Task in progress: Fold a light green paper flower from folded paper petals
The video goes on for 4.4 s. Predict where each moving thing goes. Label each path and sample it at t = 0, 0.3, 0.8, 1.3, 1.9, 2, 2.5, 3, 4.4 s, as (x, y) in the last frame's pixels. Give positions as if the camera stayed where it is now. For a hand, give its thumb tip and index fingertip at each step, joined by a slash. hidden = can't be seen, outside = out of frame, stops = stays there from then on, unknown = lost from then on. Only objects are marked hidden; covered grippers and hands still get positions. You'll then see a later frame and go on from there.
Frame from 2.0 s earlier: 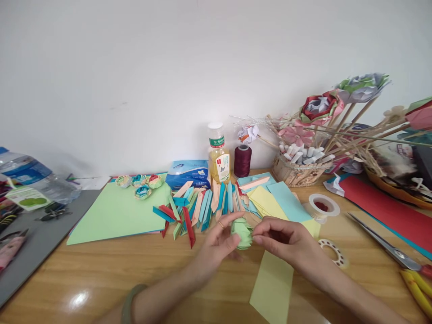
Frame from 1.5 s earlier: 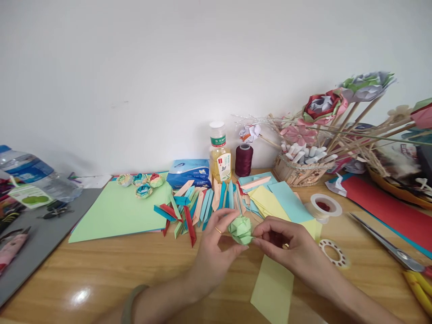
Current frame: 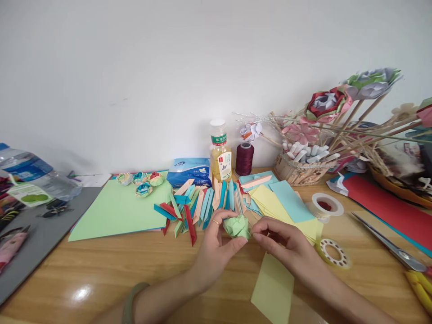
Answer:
left hand: (245, 237)/(238, 217) (246, 238)/(238, 218) (249, 242)/(241, 221) (249, 242)/(241, 221) (252, 245)/(241, 222) (253, 248)/(243, 222) (255, 251)/(244, 223) (255, 253)/(245, 224) (254, 250)/(243, 222)
right hand: (253, 231)/(254, 242) (251, 230)/(250, 241) (252, 231)/(254, 243) (250, 236)/(256, 248) (250, 241)/(254, 247) (249, 242)/(256, 246) (250, 238)/(255, 248) (249, 242)/(255, 246) (250, 244)/(253, 250)

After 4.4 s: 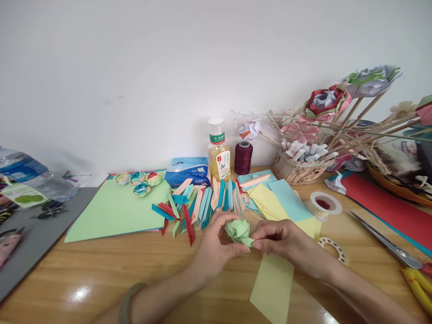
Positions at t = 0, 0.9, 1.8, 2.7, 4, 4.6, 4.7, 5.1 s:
left hand: (253, 249)/(242, 221) (251, 246)/(241, 220) (228, 221)/(236, 215) (238, 229)/(237, 215) (233, 231)/(239, 216) (234, 229)/(238, 215) (232, 228)/(236, 216) (230, 222)/(234, 216)
right hand: (249, 244)/(252, 250) (248, 241)/(249, 249) (254, 244)/(259, 252) (255, 229)/(248, 234) (249, 232)/(249, 236) (249, 234)/(254, 243) (249, 236)/(255, 245) (254, 224)/(258, 239)

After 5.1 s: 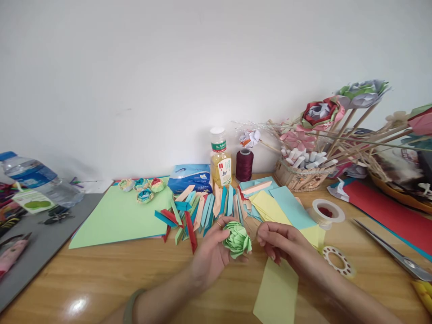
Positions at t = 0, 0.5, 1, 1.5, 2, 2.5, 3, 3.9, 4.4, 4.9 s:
light green paper flower: (237, 239) (241, 238) (242, 240) (237, 244) (240, 241) (243, 240) (245, 244) (248, 244) (245, 236) (242, 231)
left hand: (231, 229)/(236, 223) (237, 234)/(241, 219) (239, 241)/(242, 223) (229, 234)/(243, 223) (236, 239)/(242, 224) (242, 243)/(244, 225) (246, 253)/(246, 231) (242, 239)/(247, 233) (245, 244)/(240, 217) (247, 245)/(238, 216)
right hand: (256, 231)/(260, 247) (259, 237)/(259, 240) (266, 242)/(261, 236) (266, 236)/(263, 240) (257, 249)/(258, 242) (255, 242)/(250, 235) (263, 235)/(253, 235) (261, 243)/(249, 242) (259, 243)/(255, 248) (254, 246)/(250, 247)

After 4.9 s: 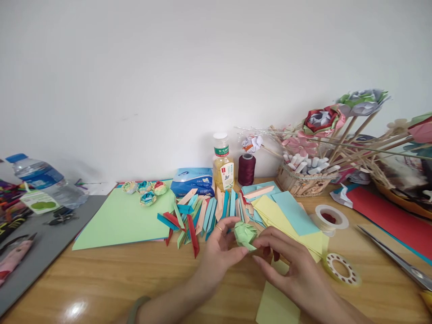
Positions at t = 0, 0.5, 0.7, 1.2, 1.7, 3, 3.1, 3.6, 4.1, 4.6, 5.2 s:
left hand: (250, 250)/(241, 220) (254, 253)/(236, 216) (254, 253)/(237, 217) (223, 220)/(243, 216) (245, 243)/(244, 222) (253, 262)/(246, 224) (253, 261)/(250, 225) (250, 258)/(255, 229) (249, 258)/(253, 230) (252, 261)/(254, 231) (254, 265)/(253, 226)
right hand: (257, 251)/(253, 252) (260, 250)/(255, 254) (258, 248)/(255, 254) (280, 260)/(257, 256) (258, 244)/(255, 245) (261, 241)/(262, 253) (260, 241)/(261, 252) (258, 243)/(260, 255) (255, 242)/(253, 252) (252, 242)/(255, 257) (253, 240)/(256, 252)

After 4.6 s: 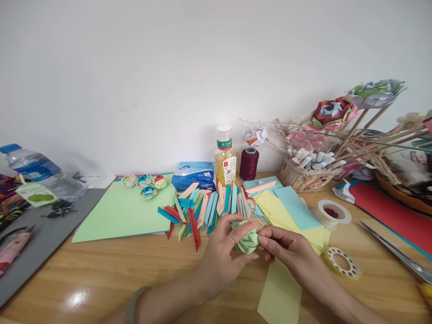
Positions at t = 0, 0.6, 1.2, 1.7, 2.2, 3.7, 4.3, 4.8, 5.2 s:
left hand: (255, 255)/(258, 225) (257, 258)/(256, 220) (256, 258)/(261, 225) (250, 239)/(253, 220) (252, 244)/(256, 229) (247, 244)/(250, 226) (248, 240)/(253, 223) (249, 241)/(254, 223) (252, 243)/(256, 225)
right hand: (256, 236)/(259, 250) (257, 234)/(259, 246) (256, 248)/(265, 253) (253, 248)/(253, 250) (253, 248)/(252, 254) (251, 243)/(250, 247) (251, 241)/(248, 248) (249, 246)/(253, 250) (250, 250)/(256, 252)

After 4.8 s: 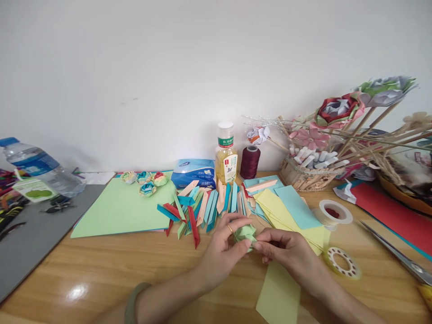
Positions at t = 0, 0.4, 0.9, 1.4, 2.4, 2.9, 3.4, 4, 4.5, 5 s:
light green paper flower: (245, 237) (247, 237) (246, 237) (246, 237) (247, 239) (256, 249) (248, 243) (242, 244) (244, 248) (241, 232)
left hand: (249, 240)/(255, 222) (253, 241)/(256, 224) (253, 243)/(257, 223) (253, 241)/(256, 222) (245, 228)/(252, 222) (246, 235)/(263, 232) (242, 223)/(255, 233) (232, 211)/(248, 232) (234, 213)/(249, 235) (230, 211)/(243, 219)
right hand: (250, 245)/(253, 249) (250, 249)/(256, 250) (249, 246)/(257, 252) (250, 245)/(255, 250) (258, 230)/(259, 241) (262, 231)/(254, 232) (255, 240)/(259, 246) (257, 234)/(263, 246) (261, 250)/(265, 258) (264, 228)/(266, 236)

